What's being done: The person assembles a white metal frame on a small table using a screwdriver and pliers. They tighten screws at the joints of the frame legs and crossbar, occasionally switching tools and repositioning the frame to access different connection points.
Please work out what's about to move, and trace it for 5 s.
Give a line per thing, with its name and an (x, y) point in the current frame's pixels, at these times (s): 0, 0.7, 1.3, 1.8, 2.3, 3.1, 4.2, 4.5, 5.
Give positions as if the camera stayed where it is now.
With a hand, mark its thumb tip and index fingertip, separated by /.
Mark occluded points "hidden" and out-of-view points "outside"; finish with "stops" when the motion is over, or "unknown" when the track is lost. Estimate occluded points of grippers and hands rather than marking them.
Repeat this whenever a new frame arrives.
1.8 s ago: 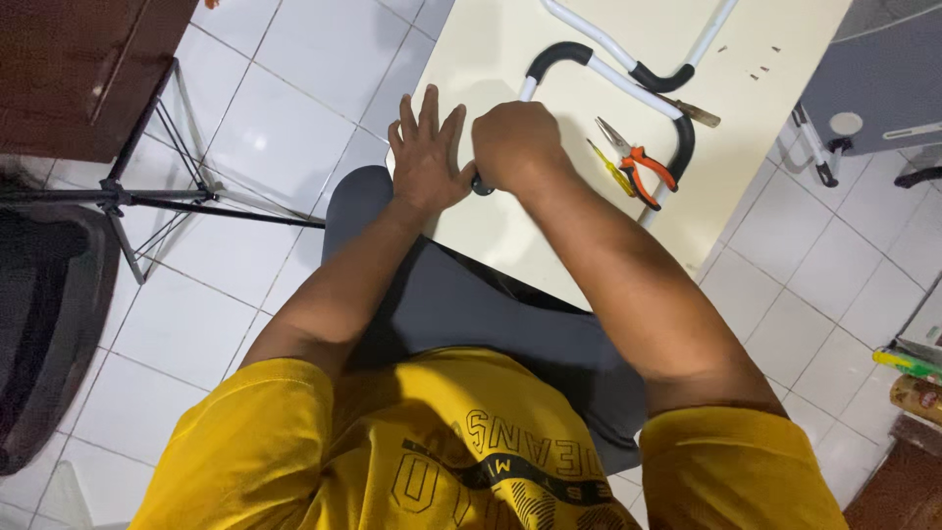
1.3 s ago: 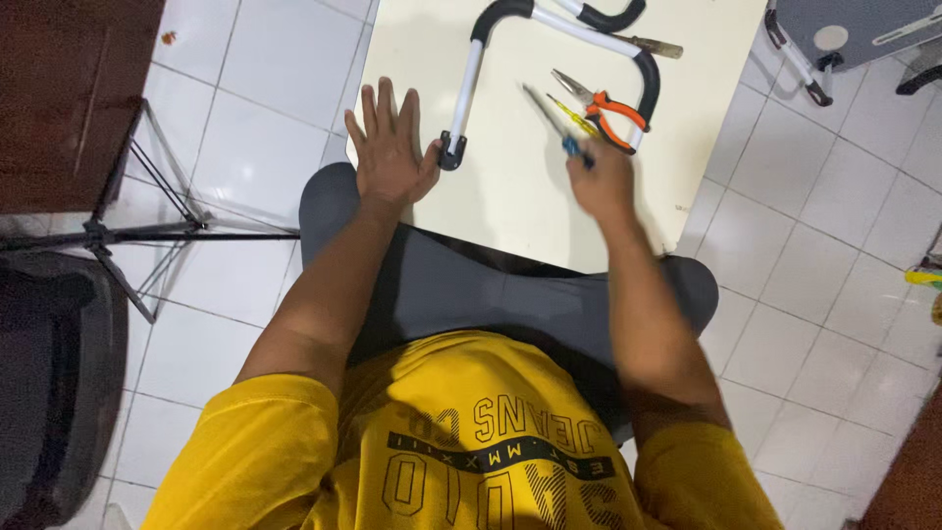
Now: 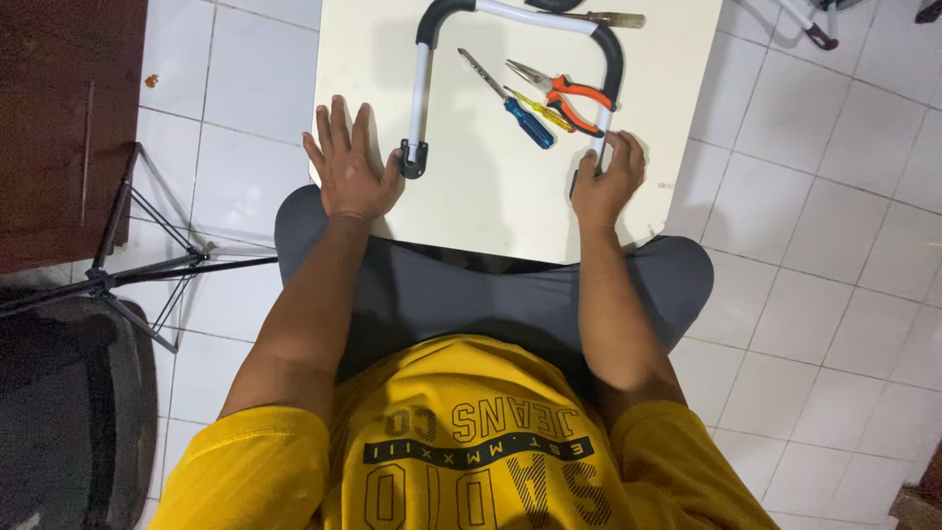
small yellow screwdriver: (542, 110) (542, 110) (592, 100) (623, 120) (613, 130) (612, 136) (615, 138) (613, 134) (544, 157)
right hand: (591, 154)/(607, 134) (544, 123)/(551, 116) (597, 128)/(601, 126) (600, 135)/(604, 139) (588, 138)/(596, 143) (589, 139)/(604, 131) (592, 142)/(601, 135) (592, 139)/(600, 131) (545, 163)/(545, 154)

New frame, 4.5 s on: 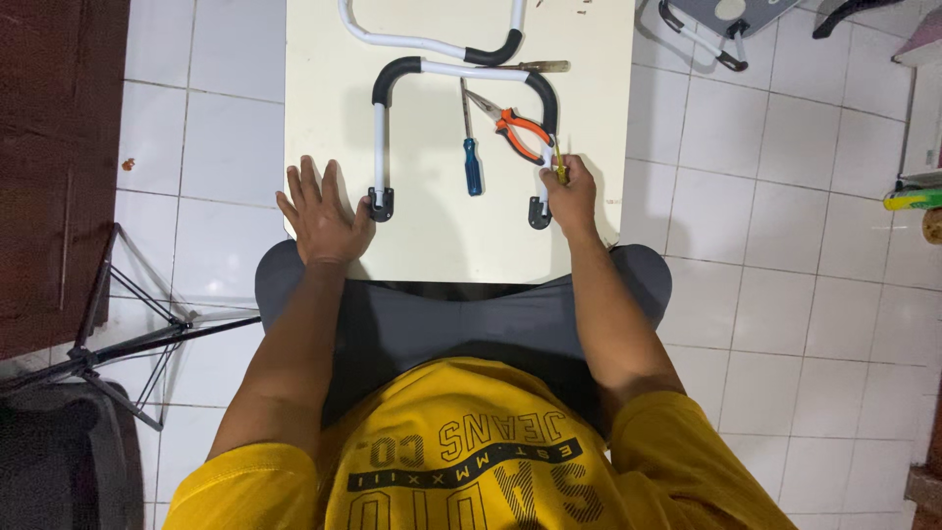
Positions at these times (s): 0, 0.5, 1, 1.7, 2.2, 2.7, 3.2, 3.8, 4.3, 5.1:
small yellow screwdriver: (559, 165) (502, 189) (408, 212) hidden hidden hidden hidden (400, 206) (401, 189) (399, 188)
right hand: (544, 172)/(551, 165) (501, 196)/(500, 189) (406, 216)/(416, 213) (403, 207)/(414, 204) (390, 208)/(402, 203) (381, 212)/(392, 209) (399, 213)/(400, 207) (410, 198)/(419, 194) (416, 182)/(422, 177) (413, 178)/(420, 172)

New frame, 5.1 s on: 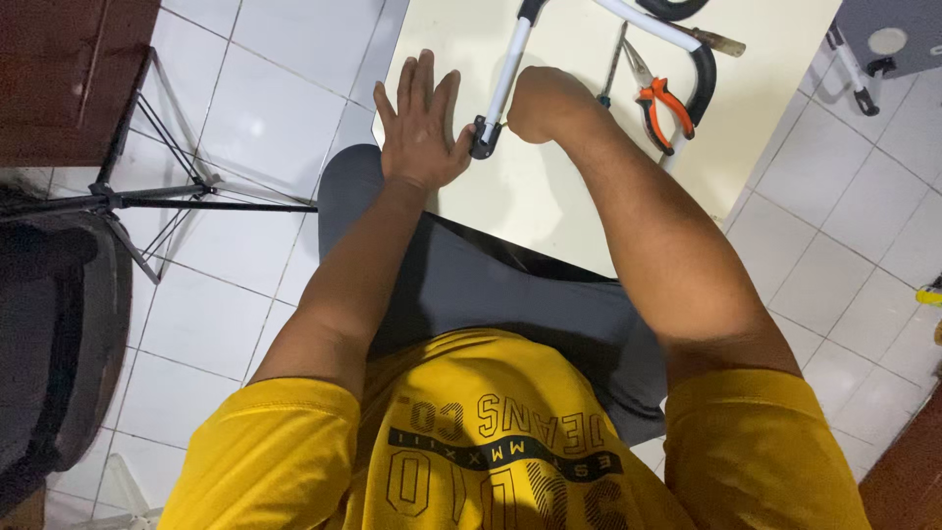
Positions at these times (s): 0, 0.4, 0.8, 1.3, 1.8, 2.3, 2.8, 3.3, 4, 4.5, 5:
small yellow screwdriver: (506, 122) hidden hidden hidden hidden hidden hidden hidden hidden (505, 127) (571, 206)
left hand: (469, 130)/(450, 71) (469, 131)/(451, 71) (470, 130)/(451, 72) (469, 130)/(451, 70) (466, 130)/(447, 71) (465, 130)/(446, 74) (466, 132)/(447, 74) (465, 135)/(447, 75) (464, 132)/(445, 74) (463, 129)/(447, 72) (522, 175)/(528, 152)
right hand: (528, 117)/(535, 113) (528, 116)/(529, 110) (529, 118)/(527, 109) (536, 126)/(534, 132) (502, 121)/(510, 116) (502, 122)/(506, 112) (499, 127)/(506, 121) (500, 128)/(505, 123) (505, 130)/(507, 126) (529, 125)/(531, 122) (574, 211)/(550, 214)

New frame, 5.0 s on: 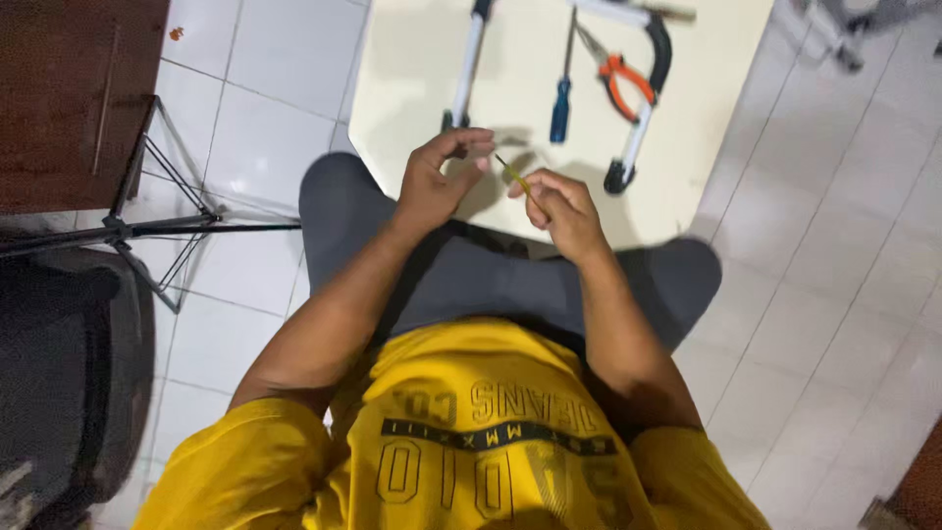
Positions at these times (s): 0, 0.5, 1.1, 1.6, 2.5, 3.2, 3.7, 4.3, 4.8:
small yellow screwdriver: (520, 181) (529, 195) (499, 210) (526, 122) stops
left hand: (481, 162)/(484, 140) (515, 181)/(513, 175) (446, 168)/(449, 169) (483, 169)/(447, 97) (470, 162)/(438, 106) stops
right hand: (539, 191)/(516, 198) (540, 209)/(522, 206) (509, 222)/(507, 224) (528, 190)/(554, 150) (631, 196)/(631, 186) (627, 144)/(623, 143) (634, 157)/(625, 148) (633, 159)/(626, 149) (589, 120)/(596, 109)

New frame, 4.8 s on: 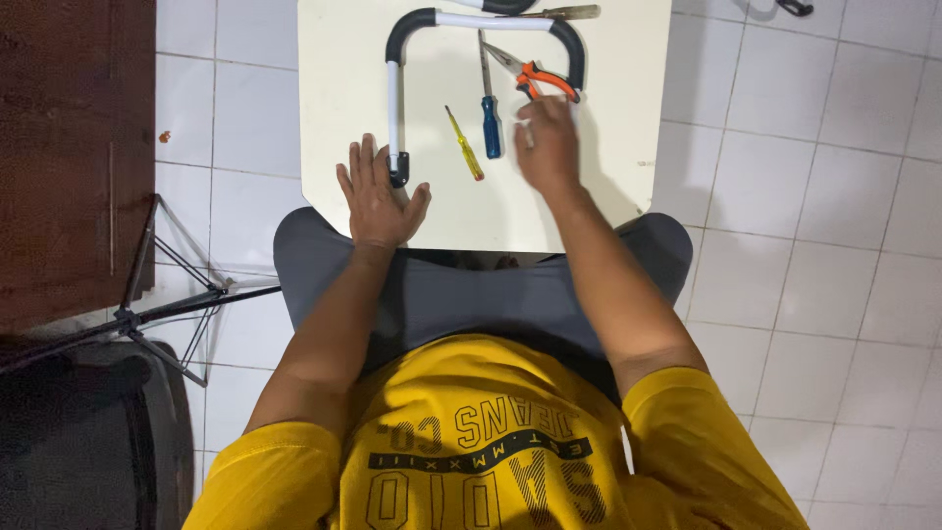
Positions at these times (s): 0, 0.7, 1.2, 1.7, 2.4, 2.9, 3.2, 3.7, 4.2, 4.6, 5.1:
brown-handled screwdriver: (562, 13) (544, 22) (550, 21) (451, 166) (444, 179) (440, 182) (440, 182) (442, 178) (442, 179) (438, 175) (435, 168)
left hand: (424, 190)/(385, 149) (425, 192)/(381, 149) (422, 191)/(385, 160) (422, 188)/(384, 160) (422, 190)/(383, 155) (420, 189)/(387, 154) (421, 190)/(387, 155) (421, 189)/(386, 156) (421, 191)/(386, 154) (380, 136)/(379, 123) (383, 126)/(382, 128)
right hand: (521, 127)/(524, 116) (558, 33)/outside (583, 28)/(584, 14) (480, 177)/(485, 173) (475, 191)/(481, 183) (464, 193)/(474, 187) (460, 182)/(477, 193) (462, 179)/(475, 187) (462, 184)/(484, 189) (458, 180)/(478, 181) (460, 174)/(477, 173)

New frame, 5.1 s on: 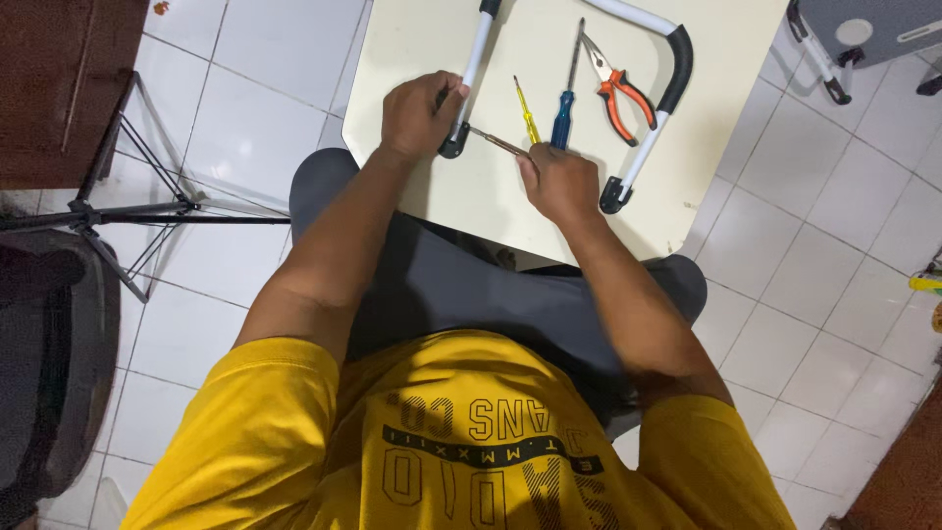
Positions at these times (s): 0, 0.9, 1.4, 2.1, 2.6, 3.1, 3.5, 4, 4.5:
white U-shaped metal frame with black corners: (621, 10) (631, 11) (638, 18) (644, 22) (637, 19) (625, 11) stops
right hand: (520, 159)/(535, 164) (515, 169)/(530, 176) (513, 172)/(527, 180) (516, 162)/(532, 185) (516, 166)/(536, 176) (521, 164)/(535, 182) (519, 163)/(536, 182) (521, 158)/(538, 175) (517, 153)/(533, 173)

